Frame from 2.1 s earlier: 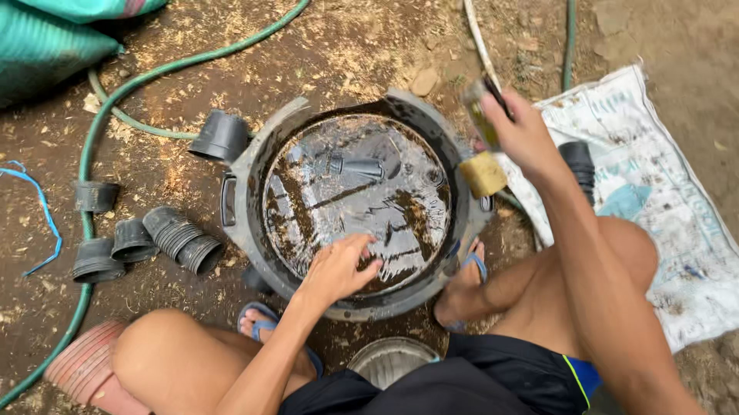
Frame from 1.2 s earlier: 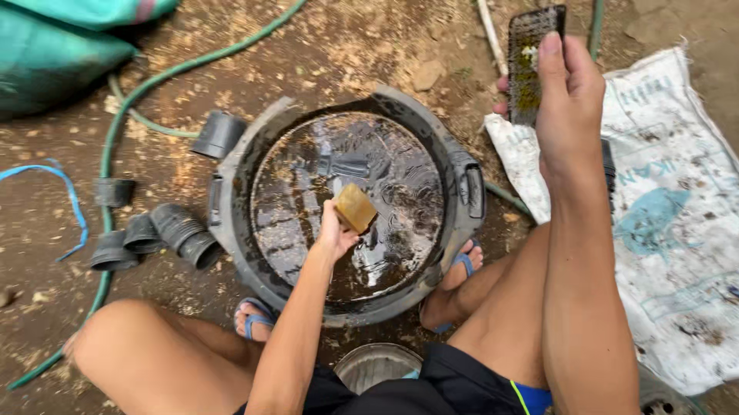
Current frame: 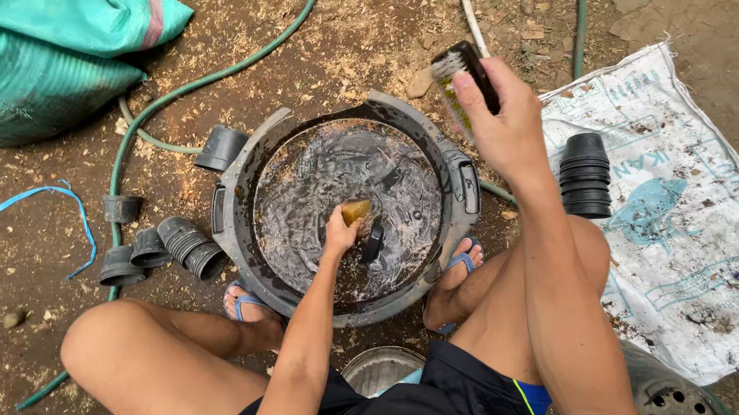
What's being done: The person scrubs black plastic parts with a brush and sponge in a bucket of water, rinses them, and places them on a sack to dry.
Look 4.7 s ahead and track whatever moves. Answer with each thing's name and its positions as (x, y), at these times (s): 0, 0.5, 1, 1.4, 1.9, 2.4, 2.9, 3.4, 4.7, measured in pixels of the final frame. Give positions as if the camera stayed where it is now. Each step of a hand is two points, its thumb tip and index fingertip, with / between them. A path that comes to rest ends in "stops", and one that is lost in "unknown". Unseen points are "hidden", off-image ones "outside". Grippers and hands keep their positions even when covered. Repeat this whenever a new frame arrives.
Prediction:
black scrub brush: (462, 85) (459, 102) (441, 117) (414, 143) (414, 147) (368, 189) (326, 236) (317, 227) (336, 221)
yellow sponge block: (356, 212) (366, 230) (358, 224) (366, 236) (327, 249) (321, 261) (308, 276) (290, 261) (298, 256)
left hand: (363, 216)/(350, 206) (364, 220)/(346, 196) (363, 225)/(362, 220) (367, 225)/(369, 224) (341, 222)/(355, 213) (313, 227)/(343, 221) (308, 223)/(334, 211) (301, 221)/(323, 211) (302, 223)/(324, 208)
right hand: (457, 78)/(459, 82) (450, 97)/(460, 98) (430, 125)/(441, 109) (404, 148)/(416, 130) (399, 157)/(410, 136) (376, 181)/(365, 171) (339, 252)/(314, 214) (332, 247)/(305, 210) (347, 243)/(327, 203)

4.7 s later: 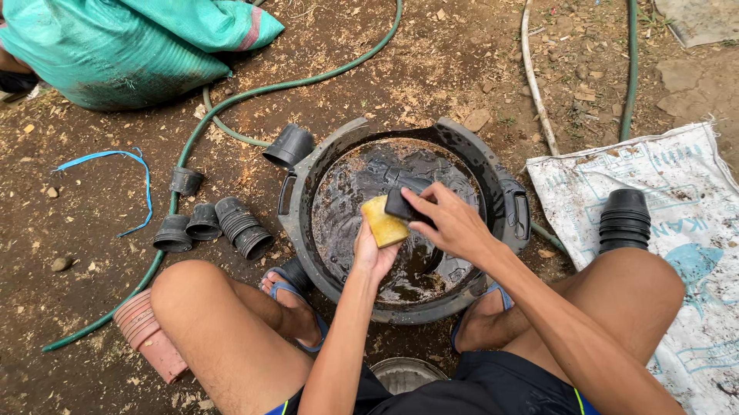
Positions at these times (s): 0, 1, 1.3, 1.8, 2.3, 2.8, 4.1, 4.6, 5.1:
black scrub brush: (408, 205) (468, 202) (555, 187) (609, 159) (558, 177) (528, 177) (468, 136) (403, 228) (392, 236)
yellow sponge block: (383, 220) (399, 224) (437, 233) (526, 204) stops
black plastic plant pot: hidden hidden hidden hidden hidden hidden (393, 215) (393, 253) (389, 263)
left hand: (362, 209)/(383, 201) (391, 211)/(398, 207) (436, 221)/(423, 215) (520, 200)/(494, 189) (472, 192)/(466, 193) (381, 235)/(374, 218) (380, 216)/(376, 213) (366, 220)/(366, 245) (369, 226)/(369, 250)
right hand: (413, 227)/(404, 188) (483, 189)/(461, 198) (577, 183)/(547, 182) (631, 162)/(602, 156) (581, 168)/(549, 170) (541, 171)/(524, 169) (467, 144)/(468, 129) (406, 237)/(396, 211) (397, 250)/(388, 228)

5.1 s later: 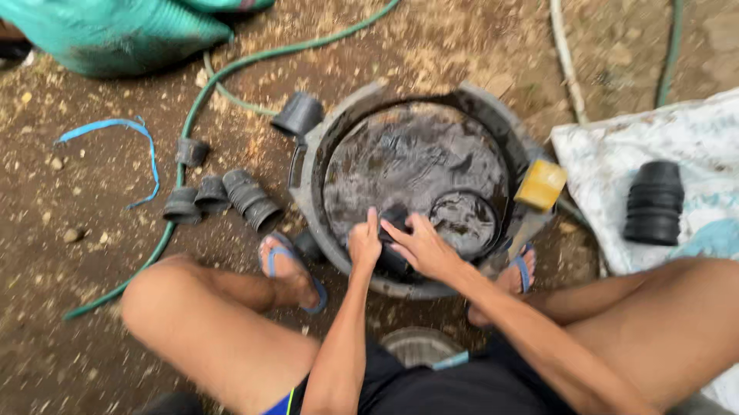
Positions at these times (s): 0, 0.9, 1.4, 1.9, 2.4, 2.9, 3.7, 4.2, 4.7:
black scrub brush: (396, 221) (403, 202) (396, 223) (398, 222) (414, 211) (410, 201) (420, 211) (405, 224) (396, 229)
left hand: (372, 210)/(373, 233) (384, 230)/(382, 235) (377, 215)/(382, 220) (369, 212)/(373, 237) (367, 212)/(371, 225) (354, 207)/(364, 230) (349, 206)/(364, 217) (385, 202)/(378, 224) (376, 200)/(377, 217)
right hand: (401, 235)/(393, 213) (397, 206)/(397, 191) (396, 227)/(391, 206) (393, 233)/(388, 212) (410, 216)/(410, 198) (395, 214)/(396, 197) (411, 210)/(414, 193) (396, 239)/(398, 212) (396, 240)/(395, 217)

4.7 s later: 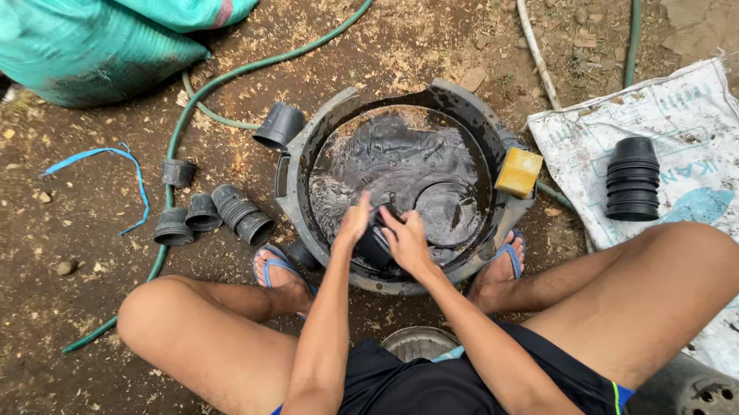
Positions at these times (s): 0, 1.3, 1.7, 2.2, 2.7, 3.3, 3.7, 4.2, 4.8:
black scrub brush: (385, 221) (390, 213) (390, 203) (416, 196) (398, 216) (400, 186) (388, 173) (378, 185) (373, 169)
black plastic plant pot: (374, 244) (384, 234) (389, 235) (394, 226) (390, 238) (384, 224) (401, 221) (379, 214) (366, 200)
left hand: (365, 195)/(369, 212) (350, 196)/(359, 219) (352, 199)/(368, 213) (355, 201)/(367, 218) (381, 187)/(383, 206) (318, 204)/(345, 217) (378, 187)/(383, 203) (361, 182)/(366, 191) (338, 156)/(329, 192)
right hand: (385, 232)/(382, 209) (390, 221)/(384, 201) (390, 214)/(384, 194) (405, 210)/(407, 194) (388, 231)/(391, 206) (397, 198)/(396, 174) (388, 184)/(382, 159) (386, 198)/(377, 173) (377, 181)/(371, 152)

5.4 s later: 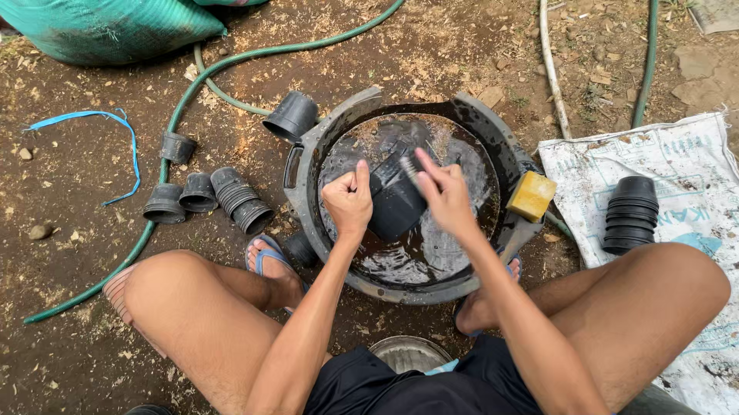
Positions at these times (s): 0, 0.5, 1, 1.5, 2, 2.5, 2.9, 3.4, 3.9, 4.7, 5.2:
black scrub brush: (416, 171) (425, 168) (419, 162) (431, 165) (423, 175) (441, 169) (435, 169) (409, 199) (450, 175) (425, 170) (407, 209)
black plastic plant pot: (394, 201) (397, 199) (395, 200) (382, 190) (383, 179) (396, 183) (387, 187) (401, 177) (396, 170) (401, 194) (393, 223)
left hand: (359, 161)/(352, 196) (355, 165)/(353, 197) (351, 162)/(354, 194) (323, 180)/(372, 172) (355, 177)/(372, 174) (355, 180)/(370, 183) (364, 172)/(379, 202) (370, 180)/(386, 198) (360, 166)/(363, 198) (378, 163)/(365, 194) (383, 170)/(370, 204)
right hand: (416, 183)/(416, 155) (421, 171)/(421, 146) (423, 173)/(423, 145) (433, 176)/(438, 145) (421, 189)/(430, 158) (429, 183)/(442, 153) (417, 190)/(423, 158) (405, 200)/(410, 171) (435, 192)/(452, 163) (415, 204)/(406, 176) (411, 217)/(396, 194)

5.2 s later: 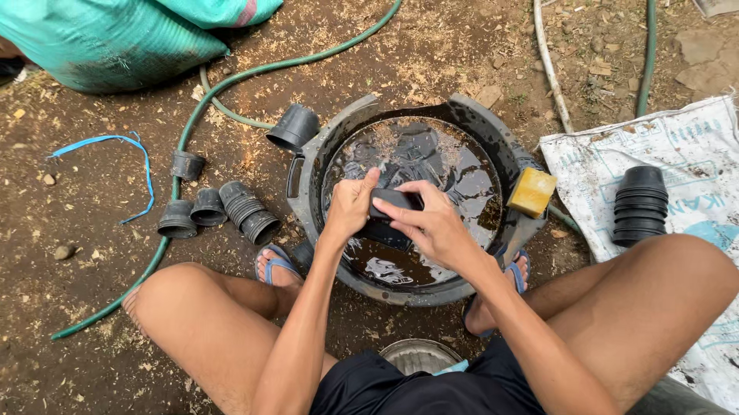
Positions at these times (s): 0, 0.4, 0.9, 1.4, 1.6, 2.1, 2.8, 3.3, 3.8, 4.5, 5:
black scrub brush: (395, 204) (426, 188) (430, 176) (402, 186) (433, 168) (388, 210) (446, 165) (424, 165) (409, 174) (394, 202) (425, 148)
black plastic plant pot: (387, 219) (387, 217) (386, 204) (389, 170) (391, 183) (388, 177) (388, 176) (409, 210) (394, 222) (389, 191) (394, 195)
left hand: (373, 168)/(363, 203) (383, 188)/(370, 209) (361, 175)/(365, 189) (348, 178)/(365, 175) (346, 188)/(370, 179) (333, 194)/(361, 180) (355, 181)/(377, 175) (380, 169)/(371, 198) (364, 160)/(390, 178) (348, 166)/(370, 177) (366, 168)/(372, 174)
right hand: (400, 211)/(382, 189) (425, 198)/(417, 172) (431, 179)/(424, 156) (401, 202)/(400, 173) (410, 188)/(411, 159) (390, 210)/(381, 192) (448, 175)/(459, 146) (421, 187)/(418, 156) (408, 193)/(399, 159) (404, 210)/(378, 190) (424, 174)/(421, 138)

